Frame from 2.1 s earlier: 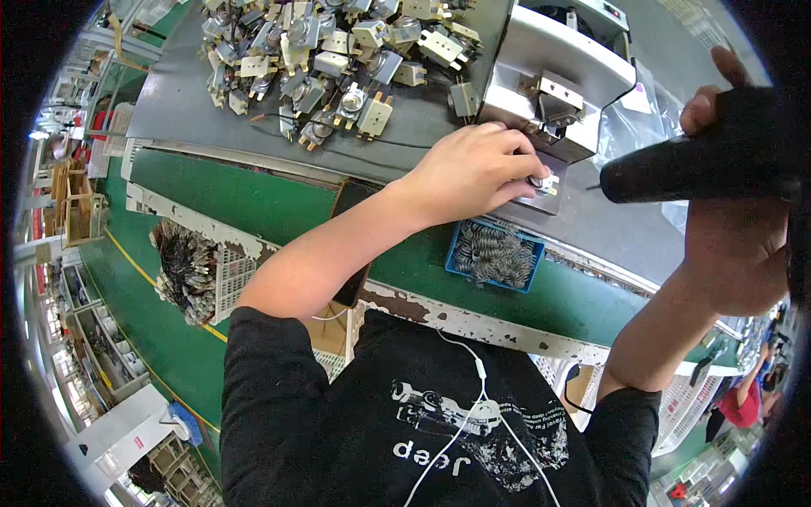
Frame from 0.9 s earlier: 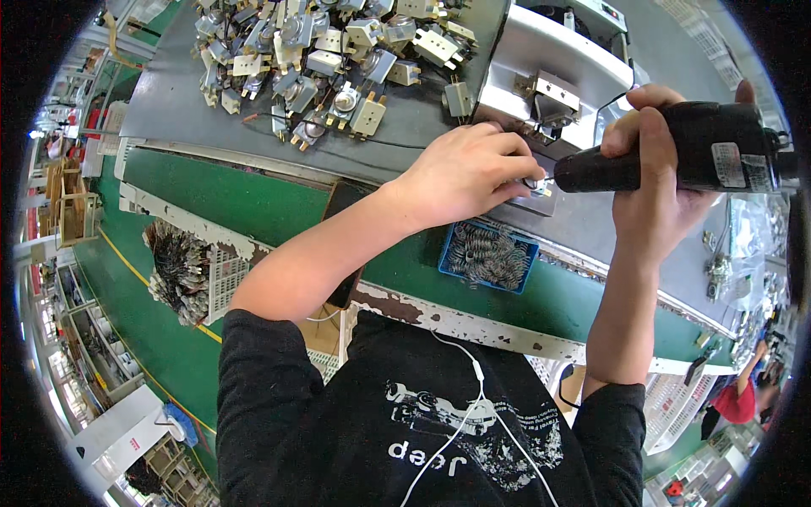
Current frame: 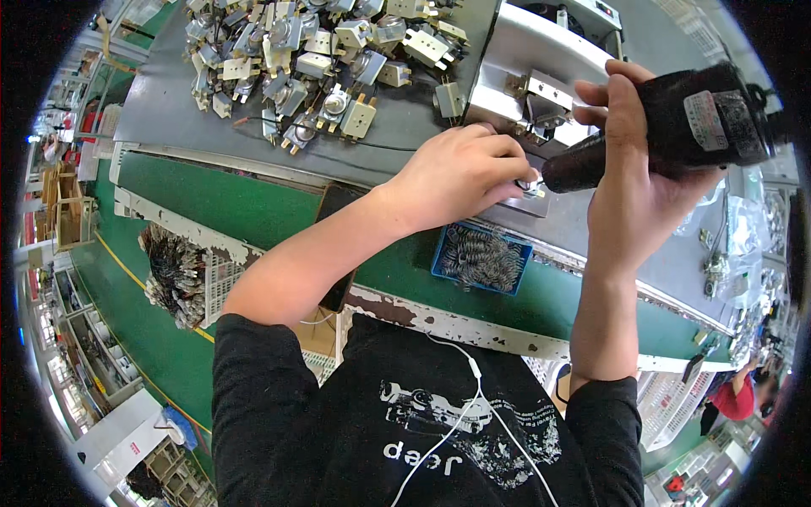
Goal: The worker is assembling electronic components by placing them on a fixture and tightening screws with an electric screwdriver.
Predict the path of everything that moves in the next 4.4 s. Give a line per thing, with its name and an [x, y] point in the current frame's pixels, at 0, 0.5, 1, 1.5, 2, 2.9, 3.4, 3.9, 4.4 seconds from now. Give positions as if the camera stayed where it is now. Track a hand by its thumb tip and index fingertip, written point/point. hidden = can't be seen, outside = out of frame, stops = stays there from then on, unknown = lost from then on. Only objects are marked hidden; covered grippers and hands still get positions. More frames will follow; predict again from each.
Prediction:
black electric screwdriver: [665, 129] [663, 120] [666, 131] [680, 147] [708, 191] [648, 120] [642, 106] [624, 93] [634, 112]
left hand: [515, 195]/[521, 180] [513, 194]/[524, 180] [510, 194]/[524, 181] [512, 196]/[525, 177] [557, 56]/[555, 32] [509, 193]/[504, 168] [508, 191]/[503, 169] [510, 195]/[503, 169] [521, 188]/[516, 161]
right hand: [600, 87]/[647, 48] [627, 178]/[641, 16] [609, 121]/[661, 33] [676, 141]/[677, 46] unknown

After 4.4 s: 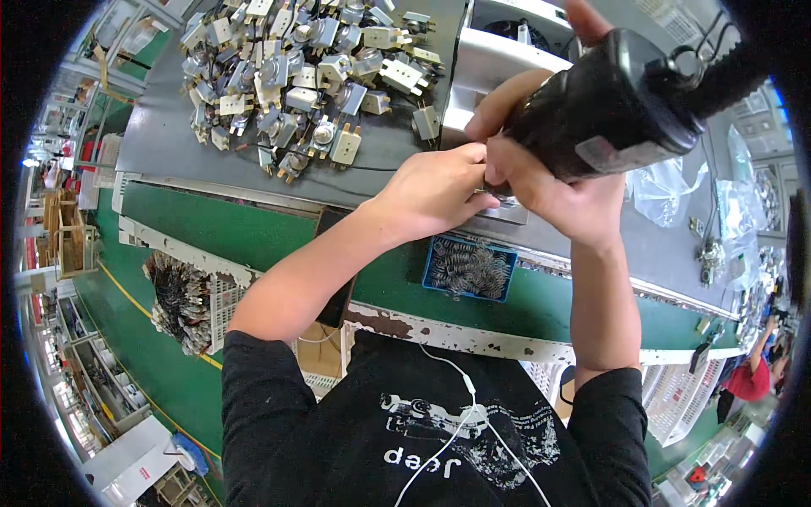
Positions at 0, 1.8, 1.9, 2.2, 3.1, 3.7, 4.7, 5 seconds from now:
black electric screwdriver: [596, 112] [648, 70] stops
round metal cap with thin wire: hidden [542, 285] [542, 286] [488, 213] [476, 205] [479, 201] stops
left hand: [499, 198]/[494, 173] [513, 303]/[551, 289] [511, 303]/[549, 288] [471, 232]/[503, 201] [455, 219]/[478, 189] [460, 218]/[481, 189] stops
right hand: [498, 148]/[530, 12] [535, 207]/[537, 198] [538, 208]/[539, 201] [592, 221]/[592, 209] [602, 244]/[593, 224] [654, 185]/[661, 168] [653, 191]/[661, 181] [655, 193]/[663, 184]

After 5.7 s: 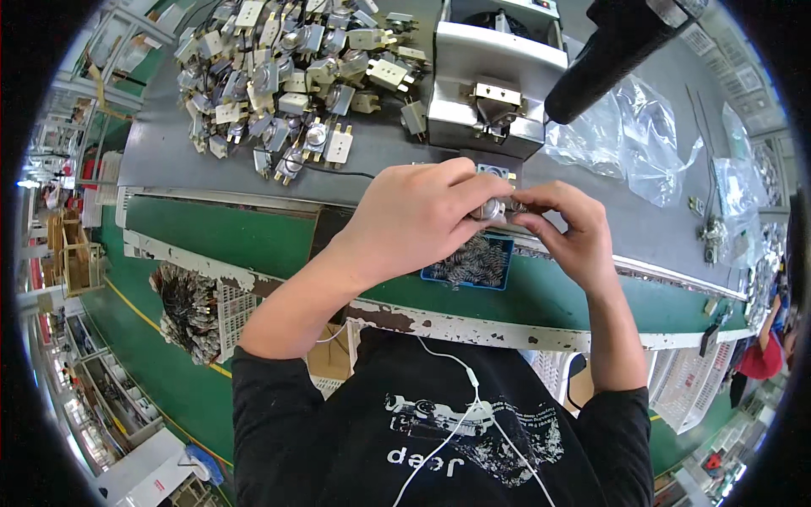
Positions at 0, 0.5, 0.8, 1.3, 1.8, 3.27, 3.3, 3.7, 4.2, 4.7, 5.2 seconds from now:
black electric screwdriver: [621, 44] [621, 44] [621, 44] [621, 44] [621, 44] [621, 44] [621, 44] [621, 44] [621, 60] [630, 81] [609, 114]
thermostat body with brass terminals: [494, 174] [494, 174] [494, 174] [494, 174] [494, 174] [491, 202] [492, 202] [495, 202] [501, 179] stops
round metal cap with thin wire: [487, 209] [481, 214] [477, 210] [474, 221] [492, 226] [498, 194] [498, 194] [500, 193] [500, 173] [495, 178] [495, 179]
left hand: [490, 224]/[497, 190] [482, 220]/[494, 198] [475, 215]/[496, 193] [469, 227]/[487, 204] [472, 229]/[499, 201] [476, 223]/[487, 183] [477, 223]/[490, 182] [480, 214]/[494, 178] [485, 189]/[494, 160] [487, 192]/[489, 167] [491, 193]/[486, 172]
right hand: [516, 222]/[520, 195] [511, 222]/[514, 198] [516, 204]/[509, 199] [653, 189]/[652, 185] [515, 212]/[508, 200] [498, 212]/[499, 171] [499, 211]/[501, 170] [512, 203]/[515, 161] [599, 35]/[621, 0] [631, 66]/[634, 8] [590, 65]/[582, 12]

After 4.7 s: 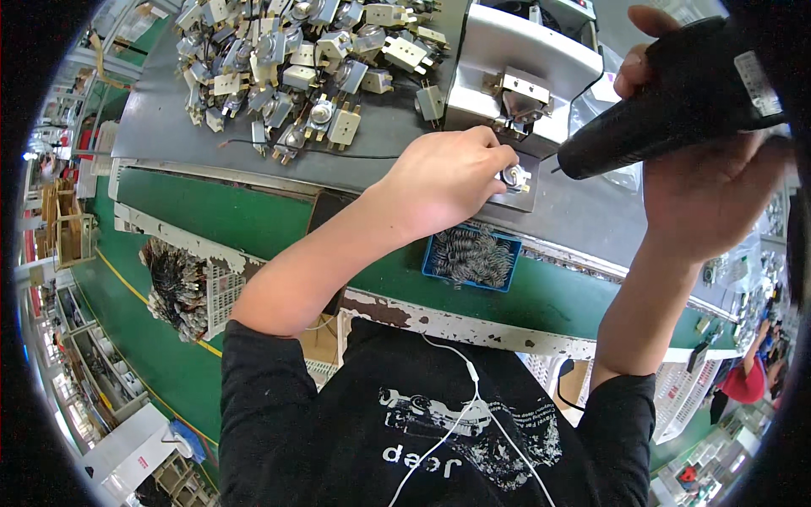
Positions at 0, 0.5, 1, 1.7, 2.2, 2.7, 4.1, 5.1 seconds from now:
black electric screwdriver: [678, 101] [664, 135] [643, 129] [640, 131] [622, 97] [614, 93] [657, 71] [621, 18]
left hand: [500, 188]/[504, 163] [504, 190]/[501, 167] [503, 188]/[493, 169] [502, 183]/[491, 172] [498, 186]/[490, 165] [496, 188]/[484, 162] [505, 191]/[508, 167] [504, 191]/[509, 168]
right hand: [686, 89]/[686, 28] [656, 82]/[640, 20] [615, 83]/[697, 44] [608, 83]/[704, 55] [558, 75]/outside [538, 82]/outside [659, 16]/outside outside

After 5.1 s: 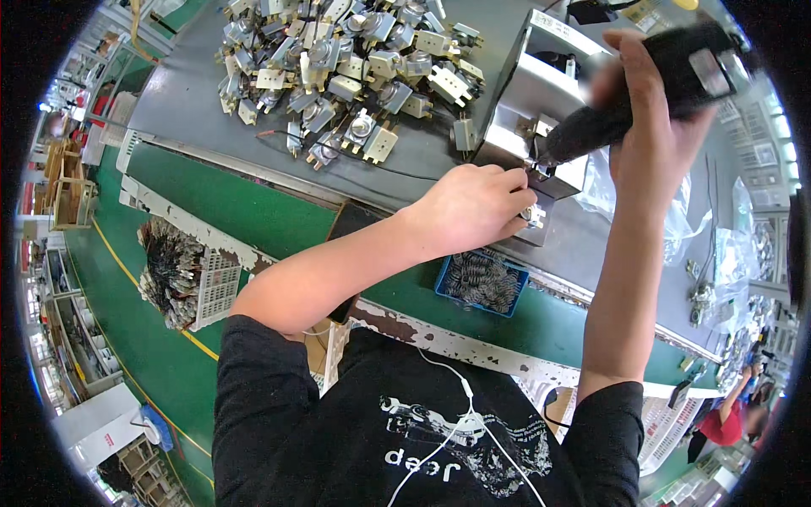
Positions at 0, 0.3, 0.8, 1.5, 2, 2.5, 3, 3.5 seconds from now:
black electric screwdriver: [646, 86] [644, 84] [642, 81] [655, 118] [660, 123] [658, 141] [666, 181] [663, 181]
right hand: [628, 50]/[620, 42] [602, 41]/[604, 36] [614, 40]/[624, 0] [632, 78]/[644, 60] [635, 76]/[640, 66] [641, 98]/[642, 88] [634, 142]/[660, 115] [623, 147]/[699, 112]

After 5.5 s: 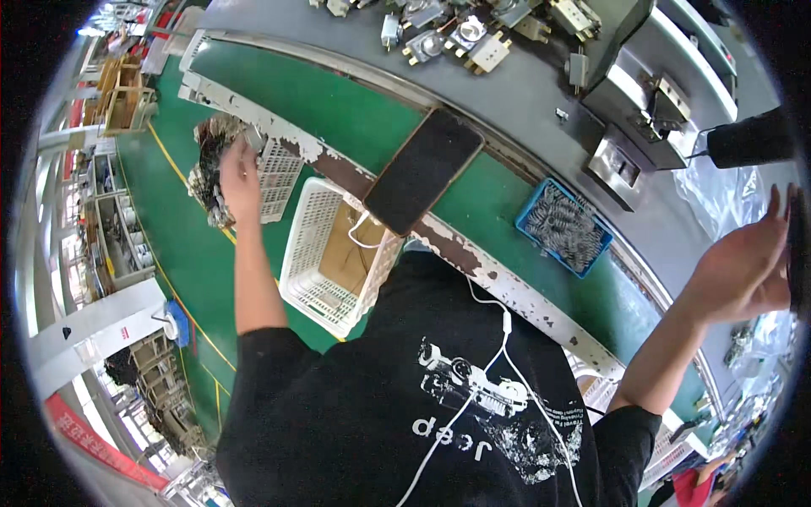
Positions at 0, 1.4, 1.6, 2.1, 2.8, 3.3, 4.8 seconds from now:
thermostat with metal cap and wire: hidden outside outside [567, 107] [671, 220] [621, 169] [621, 178]
left hand: [251, 153]/[245, 138] outside outside [553, 133]/[561, 63] [504, 41]/[509, 39] [588, 164]/[590, 150] [598, 184]/[625, 172]

